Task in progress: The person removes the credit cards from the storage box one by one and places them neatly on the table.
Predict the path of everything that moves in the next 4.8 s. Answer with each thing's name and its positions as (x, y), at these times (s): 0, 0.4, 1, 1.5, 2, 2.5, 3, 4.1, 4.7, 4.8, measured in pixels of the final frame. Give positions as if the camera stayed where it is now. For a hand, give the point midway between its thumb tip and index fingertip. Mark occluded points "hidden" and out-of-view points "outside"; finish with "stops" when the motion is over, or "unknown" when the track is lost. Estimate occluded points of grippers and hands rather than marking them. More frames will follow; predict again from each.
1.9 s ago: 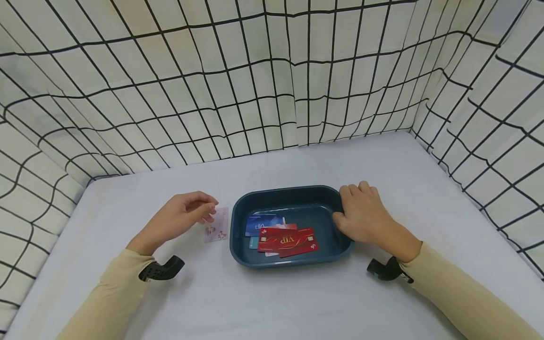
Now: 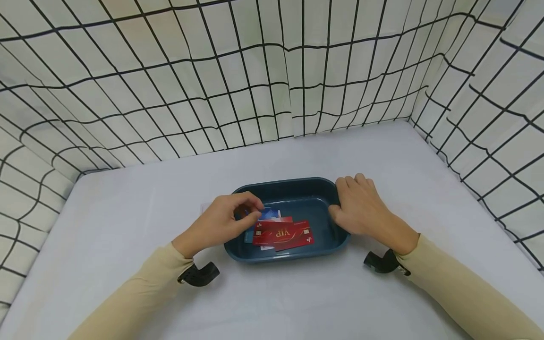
left hand: (251, 213) (261, 218) (276, 228) (285, 230) (285, 229) (286, 230) (286, 230) (287, 228) (288, 233) (287, 233)

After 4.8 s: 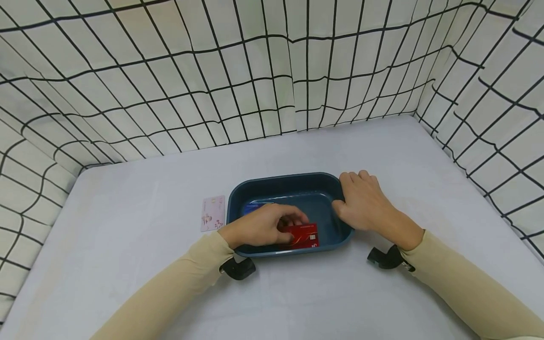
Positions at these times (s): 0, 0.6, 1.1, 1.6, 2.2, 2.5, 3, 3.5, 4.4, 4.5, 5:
red VIP card: (300, 236) (298, 237) (299, 234) (299, 234) (298, 232) (298, 231) (301, 230) (300, 227) (293, 212) (292, 212) (281, 211)
left hand: (290, 229) (289, 228) (288, 225) (288, 223) (286, 222) (286, 221) (286, 220) (286, 215) (275, 203) (274, 202) (260, 200)

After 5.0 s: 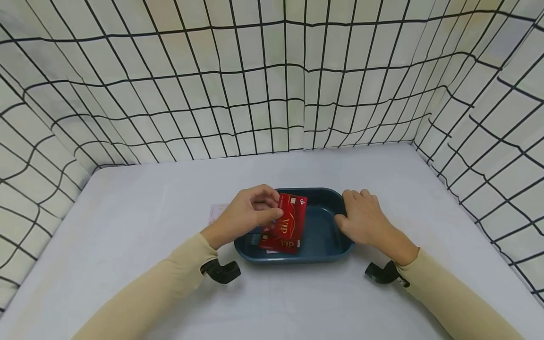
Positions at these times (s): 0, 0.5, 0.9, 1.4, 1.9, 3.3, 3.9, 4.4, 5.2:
red VIP card: (290, 217) (276, 211) (266, 211) (254, 212) (244, 214) (214, 209) (201, 209) (197, 212) (195, 216)
left hand: (271, 207) (255, 202) (247, 202) (235, 204) (225, 205) (196, 200) (184, 201) (180, 204) (180, 207)

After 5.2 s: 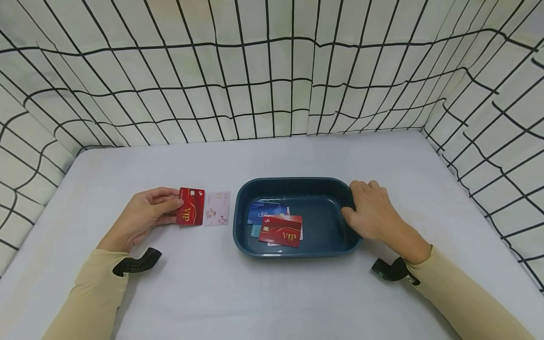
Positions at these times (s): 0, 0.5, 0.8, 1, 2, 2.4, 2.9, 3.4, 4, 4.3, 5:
left hand: (173, 197) (173, 197) (175, 197) (175, 197) (173, 197) (169, 196) (181, 193) (202, 188) (237, 202) (250, 203) (271, 217)

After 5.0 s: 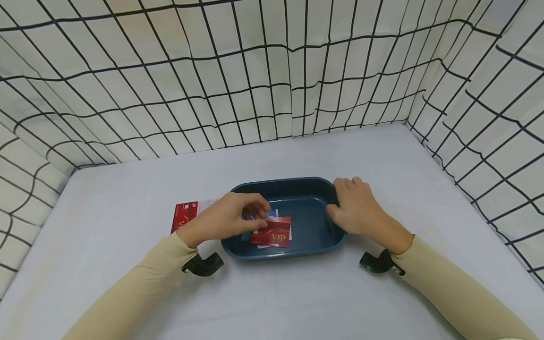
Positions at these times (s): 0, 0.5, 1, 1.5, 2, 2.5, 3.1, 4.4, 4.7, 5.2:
left hand: (257, 219) (264, 225) (265, 229) (266, 231) (270, 230) (271, 233) (270, 232) (267, 229) stops

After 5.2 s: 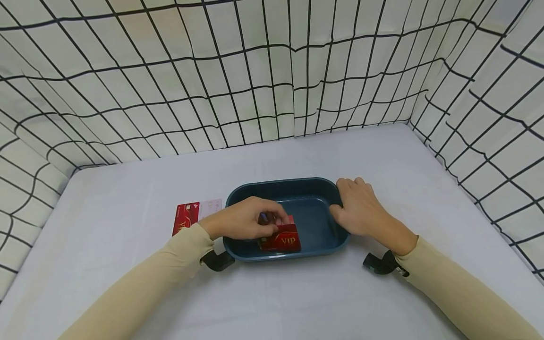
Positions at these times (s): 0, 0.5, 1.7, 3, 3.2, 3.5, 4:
red VIP card: (280, 239) (283, 232) (273, 222) (235, 223) (228, 221) (217, 219) (197, 216)
left hand: (271, 227) (270, 221) (255, 214) (215, 214) (207, 212) (197, 211) (176, 210)

